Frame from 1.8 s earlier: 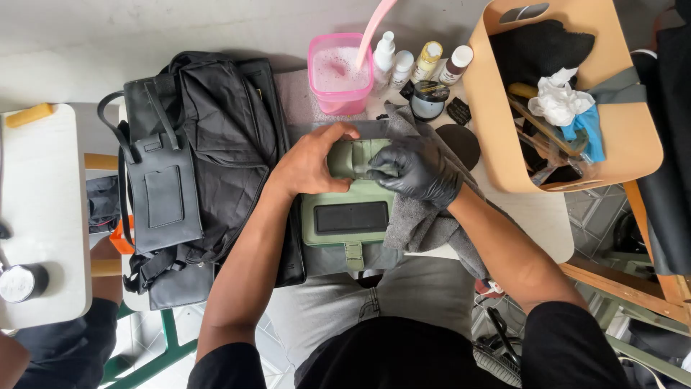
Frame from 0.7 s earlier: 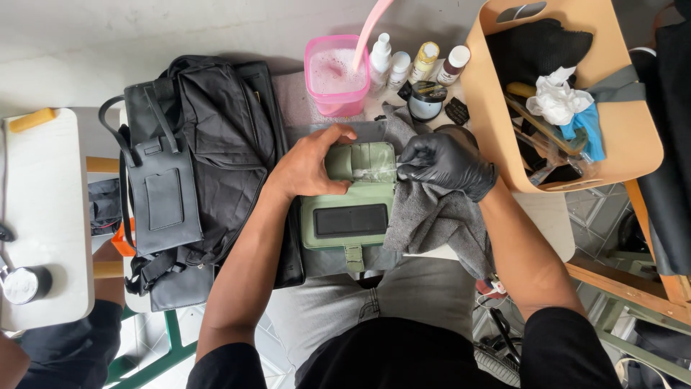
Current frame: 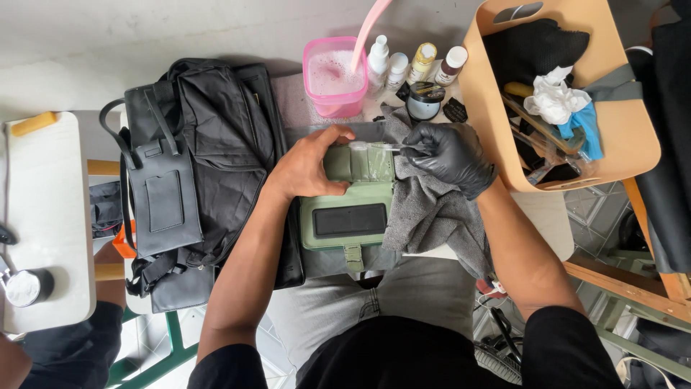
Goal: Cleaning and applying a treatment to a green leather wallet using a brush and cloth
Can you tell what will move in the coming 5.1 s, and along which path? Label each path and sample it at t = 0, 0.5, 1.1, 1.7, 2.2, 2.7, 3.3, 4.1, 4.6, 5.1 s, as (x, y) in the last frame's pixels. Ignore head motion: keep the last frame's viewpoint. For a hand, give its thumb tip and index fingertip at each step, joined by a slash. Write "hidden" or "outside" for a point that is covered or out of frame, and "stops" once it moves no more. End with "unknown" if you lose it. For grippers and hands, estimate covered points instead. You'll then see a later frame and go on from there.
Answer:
clear toothbrush: (397, 147) (403, 158) (397, 153) (376, 164) (380, 162) (405, 152) (419, 161) (410, 151) (395, 169) (403, 151)
right hand: (401, 152)/(404, 143) (414, 165)/(419, 157) (405, 157)/(411, 152) (380, 166)/(383, 164) (377, 168)/(381, 160) (412, 154)/(416, 150) (428, 165)/(434, 157) (415, 154)/(422, 149) (398, 167)/(407, 167) (409, 157)/(418, 150)

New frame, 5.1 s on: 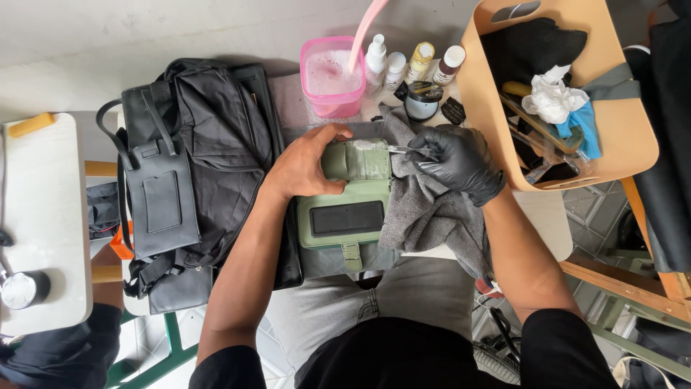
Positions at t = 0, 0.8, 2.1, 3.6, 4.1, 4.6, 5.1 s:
clear toothbrush: (401, 149) (414, 176) (366, 70) (364, 155) (388, 166) (403, 147) (402, 160)
left hand: (345, 186)/(353, 132) (345, 185)/(353, 131) (333, 191)/(332, 142) (335, 184)/(339, 139) stops
right hand: (407, 155)/(416, 148) (421, 183)/(430, 178) (371, 79)/(384, 73) (361, 159)/(365, 151) (393, 170)/(391, 159) (410, 154)/(417, 147) (413, 180)/(408, 168)

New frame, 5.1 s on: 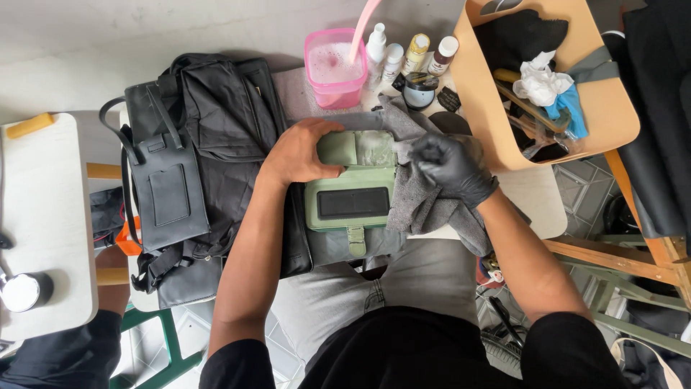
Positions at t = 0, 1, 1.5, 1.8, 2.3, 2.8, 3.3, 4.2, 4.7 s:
clear toothbrush: (404, 147) (422, 163) (430, 168) (418, 177) (408, 148) (357, 58) (380, 126) (377, 182) (377, 181)
left hand: (342, 171)/(345, 129) (344, 172)/(345, 129) (343, 173)/(345, 128) (343, 173)/(344, 128) (342, 172)/(342, 128) (312, 129)/(326, 121) (310, 135)/(325, 128) (311, 136)/(331, 134) (311, 135)/(329, 133)
right hand: (415, 166)/(410, 153) (440, 179)/(440, 167) (442, 176)/(444, 172) (432, 185)/(434, 179) (420, 163)/(422, 151) (363, 63)/(373, 59) (396, 136)/(394, 137) (387, 185)/(388, 183) (380, 188)/(387, 184)

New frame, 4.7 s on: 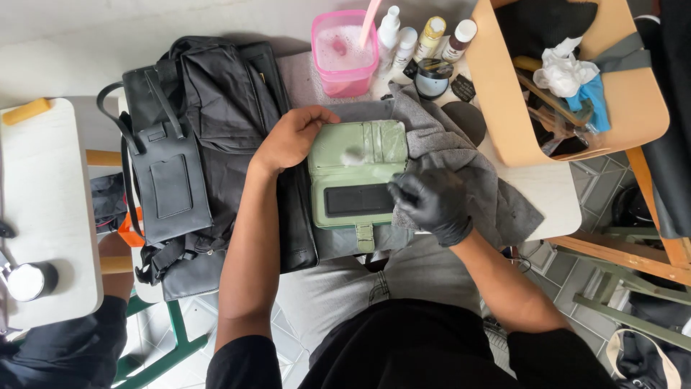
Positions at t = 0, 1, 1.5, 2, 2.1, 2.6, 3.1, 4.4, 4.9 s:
clear toothbrush: (385, 176) (378, 162) (403, 161) (401, 159) (403, 160) (410, 159) (406, 156) (414, 153) (402, 149)
left hand: (318, 126)/(336, 125) (316, 126)/(336, 125) (318, 125)/(337, 123) (315, 126)/(336, 124) (317, 126)/(337, 124) (349, 168)/(352, 123) (350, 169)/(359, 124) (363, 170)/(360, 148) (362, 171)/(354, 147)
right hand: (389, 183)/(396, 179) (383, 180)/(383, 163) (413, 168)/(413, 169) (415, 162)/(413, 166) (412, 163)/(411, 163) (415, 157)/(416, 157) (416, 151)/(415, 158) (426, 143)/(433, 156) (412, 145)/(415, 145)

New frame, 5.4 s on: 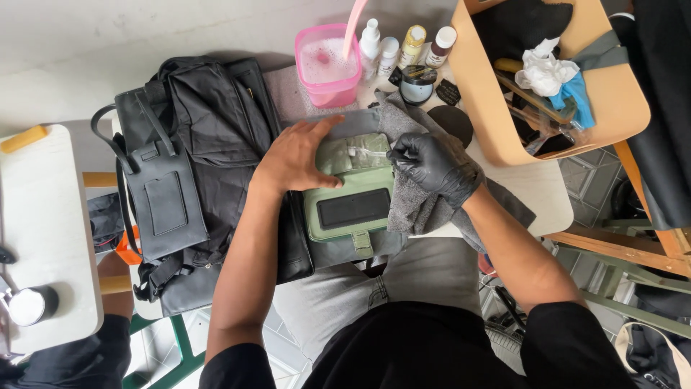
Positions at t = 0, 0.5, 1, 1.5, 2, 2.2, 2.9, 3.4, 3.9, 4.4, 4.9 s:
clear toothbrush: (387, 155) (368, 150) (385, 156) (373, 178) (360, 165) (354, 165) (345, 163) (353, 169) (382, 157) (392, 175) (383, 149)
left hand: (337, 187)/(341, 118) (340, 188)/(348, 116) (340, 186)/(347, 117) (329, 187)/(323, 139) (322, 187)/(327, 128) (319, 190)/(325, 119) (319, 191)/(320, 102) (319, 191)/(319, 103) (321, 191)/(322, 110) (321, 190)/(327, 117) (325, 189)/(328, 136)
right hand: (394, 155)/(395, 154) (370, 145)/(372, 140) (390, 158)/(389, 146) (376, 186)/(374, 181) (362, 180)/(362, 171) (356, 177)/(357, 168) (344, 167)/(346, 158) (354, 167)/(353, 158) (387, 161)/(389, 157) (398, 176)/(398, 169) (391, 153)/(391, 148)

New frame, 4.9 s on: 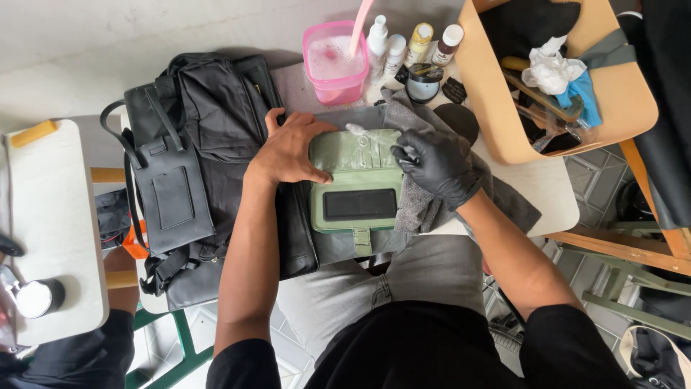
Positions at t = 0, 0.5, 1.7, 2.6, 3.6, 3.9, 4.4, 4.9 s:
clear toothbrush: (389, 146) (375, 172) (404, 158) (422, 164) (408, 145) (395, 166) (423, 174) (424, 180)
right hand: (397, 150)/(397, 145) (384, 174)/(386, 172) (412, 167)/(414, 157) (434, 179)/(438, 173) (415, 158)/(417, 152) (403, 173)/(405, 168) (434, 190)/(432, 178) (439, 190)/(443, 185)

